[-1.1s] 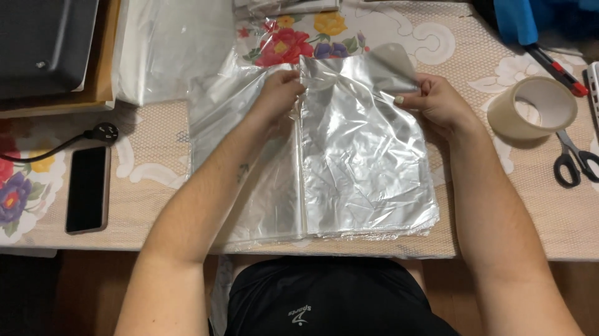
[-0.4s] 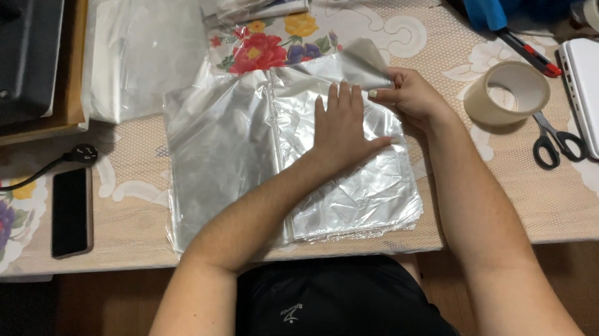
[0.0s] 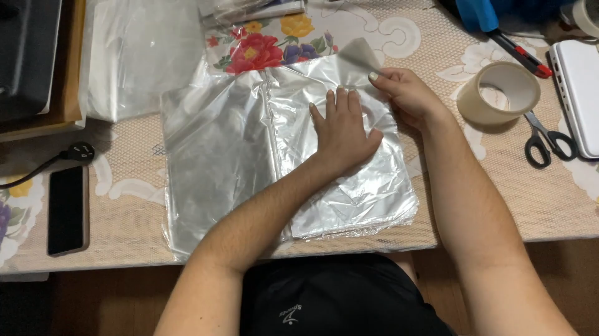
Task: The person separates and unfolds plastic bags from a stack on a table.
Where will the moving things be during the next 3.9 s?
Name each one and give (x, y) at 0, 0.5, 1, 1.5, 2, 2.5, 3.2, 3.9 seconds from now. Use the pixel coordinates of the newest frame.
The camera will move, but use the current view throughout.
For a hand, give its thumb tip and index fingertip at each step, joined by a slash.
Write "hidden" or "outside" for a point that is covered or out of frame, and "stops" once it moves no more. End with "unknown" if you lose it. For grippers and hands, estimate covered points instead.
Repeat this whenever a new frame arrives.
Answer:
clear plastic bag: (341, 149) (336, 146) (332, 150) (223, 163) (222, 163) (230, 163) stops
left hand: (380, 130)/(354, 95) (382, 111)/(362, 102) (337, 91)/(334, 91) (156, 131)/(167, 133) (275, 159)/(266, 120) (285, 104)/(276, 90) (293, 64)/(289, 57) (288, 66)/(281, 54)
right hand: (368, 79)/(366, 78) (380, 63)/(381, 81) (360, 98)/(361, 83) (365, 99)/(362, 78) (370, 100)/(360, 77) (370, 100)/(360, 77) (364, 82)/(375, 59) (382, 71)/(382, 82)

